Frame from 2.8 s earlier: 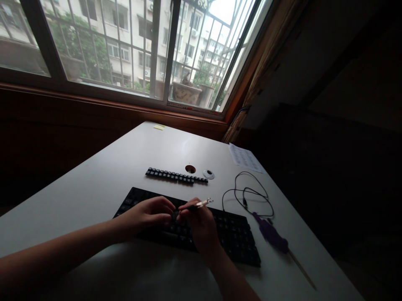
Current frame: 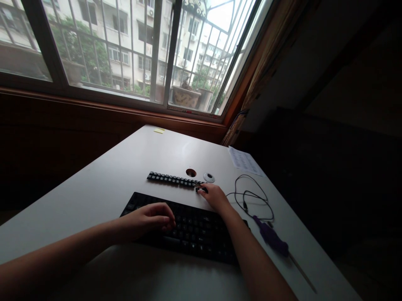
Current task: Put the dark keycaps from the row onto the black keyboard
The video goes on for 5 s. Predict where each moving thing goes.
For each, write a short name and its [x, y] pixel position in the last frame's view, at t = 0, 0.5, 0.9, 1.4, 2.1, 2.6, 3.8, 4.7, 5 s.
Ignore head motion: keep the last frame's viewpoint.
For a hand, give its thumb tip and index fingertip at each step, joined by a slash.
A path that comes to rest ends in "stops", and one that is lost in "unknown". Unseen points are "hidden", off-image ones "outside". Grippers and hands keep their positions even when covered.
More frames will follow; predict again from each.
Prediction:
keycap puller with dark handle: [205, 189] [206, 195] [204, 195] [204, 193] [205, 193] [217, 188] [222, 214] [220, 213] [218, 214]
left hand: [170, 220]/[174, 220] [170, 221]/[174, 221] [170, 221]/[174, 221] [170, 222]/[173, 222] [170, 222]/[174, 221] [170, 225]/[175, 224] [168, 250]/[191, 230] stops
right hand: [200, 191]/[198, 187] [205, 196]/[199, 189] [204, 197]/[197, 188] [203, 195]/[197, 186] [204, 195]/[197, 185] [214, 188]/[211, 191] [222, 208]/[223, 211] [214, 210]/[215, 214] [210, 210]/[211, 215]

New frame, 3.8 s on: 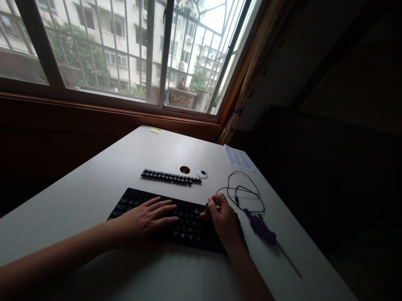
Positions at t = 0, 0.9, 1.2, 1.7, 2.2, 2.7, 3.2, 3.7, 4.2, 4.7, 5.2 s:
keycap puller with dark handle: [210, 205] [208, 204] [206, 205] [205, 205] [202, 207] [210, 204] [197, 212] [191, 214] [192, 214] [203, 211] [201, 212]
dark keycap: hidden hidden hidden hidden hidden hidden [170, 213] [171, 220] [172, 224] [168, 214] [168, 211]
left hand: [158, 240]/[179, 220] [158, 238]/[179, 220] [157, 239]/[179, 220] [157, 236]/[178, 220] [158, 237]/[179, 220] [159, 237]/[178, 220] [168, 221]/[175, 210] [165, 224]/[172, 220] [165, 225]/[172, 222] [166, 218]/[170, 212] [166, 216]/[170, 209]
right hand: [210, 199]/[212, 202] [201, 201]/[203, 205] [198, 202]/[200, 206] [201, 204]/[199, 205] [197, 204]/[197, 209] [203, 200]/[203, 210] [187, 207]/[184, 213] [180, 210]/[179, 219] [180, 209]/[180, 222] [195, 205]/[189, 202] [191, 206]/[188, 206]

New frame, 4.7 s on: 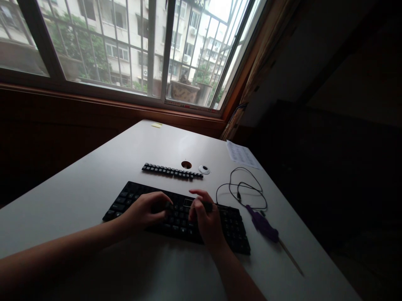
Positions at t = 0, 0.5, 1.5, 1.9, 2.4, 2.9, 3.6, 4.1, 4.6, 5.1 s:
keycap puller with dark handle: [205, 206] [203, 207] [193, 215] [189, 216] [225, 188] [218, 180] [213, 180] [213, 180] [205, 187] [201, 186]
dark keycap: [169, 208] [168, 205] [170, 208] [174, 210] [209, 184] [204, 179] [200, 180] [200, 180] [198, 179] [195, 178]
left hand: [166, 212]/[171, 207] [166, 210]/[170, 203] [169, 212]/[169, 206] [170, 215]/[170, 207] [167, 216]/[173, 214] [168, 217]/[173, 220] [170, 220]/[173, 224] stops
right hand: [196, 199]/[190, 196] [193, 201]/[189, 201] [180, 213]/[179, 205] [180, 215]/[178, 208] [215, 188]/[214, 185] [210, 181]/[209, 180] [206, 181]/[204, 180] [207, 181]/[204, 177] [205, 186]/[197, 179] [202, 185]/[195, 178]

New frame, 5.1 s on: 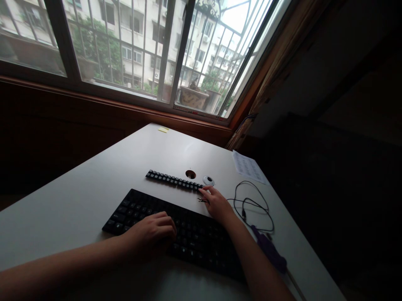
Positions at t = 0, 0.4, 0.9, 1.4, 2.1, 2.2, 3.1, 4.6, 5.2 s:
keycap puller with dark handle: [205, 200] [205, 200] [205, 199] [205, 199] [204, 199] [204, 199] [204, 199] [227, 219] [229, 218]
dark keycap: [199, 190] [199, 190] hidden hidden hidden hidden hidden [205, 197] [205, 197]
left hand: [171, 239]/[173, 243] [171, 238]/[173, 244] [170, 239]/[173, 243] [171, 238]/[173, 243] [171, 239]/[173, 244] [171, 239]/[173, 243] [170, 238]/[173, 243] [182, 262]/[200, 235] [182, 257]/[199, 236]
right hand: [205, 199]/[198, 190] [205, 199]/[198, 190] [205, 198]/[198, 190] [205, 198]/[198, 189] [205, 198]/[198, 190] [205, 199]/[198, 190] [206, 198]/[198, 188] [218, 222]/[215, 225] [219, 221]/[218, 225]

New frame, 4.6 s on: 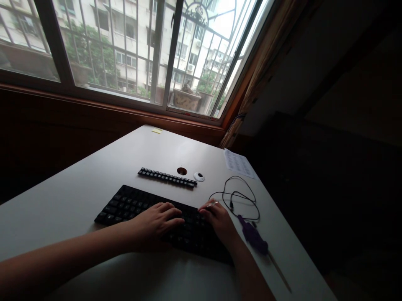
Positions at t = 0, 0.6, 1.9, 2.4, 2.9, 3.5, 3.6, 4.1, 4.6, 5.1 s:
keycap puller with dark handle: [210, 207] [214, 207] [196, 218] [196, 218] [207, 214] [228, 205] [230, 205] [219, 214] [212, 217] [195, 232]
dark keycap: hidden hidden [178, 222] [177, 223] [173, 211] [171, 205] [171, 205] [172, 206] [172, 207] [177, 218]
left hand: [170, 246]/[186, 222] [169, 243]/[185, 223] [176, 220]/[179, 211] [176, 220]/[176, 212] [173, 214]/[172, 207] [172, 209]/[170, 203] [171, 208]/[169, 203] [172, 210]/[170, 205] [172, 211]/[171, 207] [174, 218]/[172, 212]
right hand: [202, 209]/[200, 213] [204, 209]/[204, 214] [184, 221]/[184, 220] [184, 223]/[184, 221] [195, 216]/[193, 215] [216, 204]/[215, 204] [219, 202]/[217, 203] [211, 206]/[208, 216] [204, 210]/[199, 214] [182, 225]/[179, 217]

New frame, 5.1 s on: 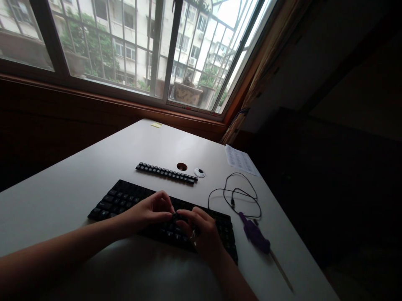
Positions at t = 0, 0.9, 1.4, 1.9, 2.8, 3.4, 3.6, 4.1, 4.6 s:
keycap puller with dark handle: [195, 230] [213, 207] [209, 184] [205, 185] [204, 188] stops
dark keycap: [175, 215] [197, 200] [202, 184] [198, 184] stops
left hand: [172, 215]/[170, 208] [173, 213]/[175, 212] [174, 218]/[175, 217] [173, 219]/[174, 219] stops
right hand: [181, 223]/[178, 214] [200, 204]/[199, 199] [204, 187]/[202, 184] [201, 186]/[200, 182] [203, 189]/[197, 183] stops

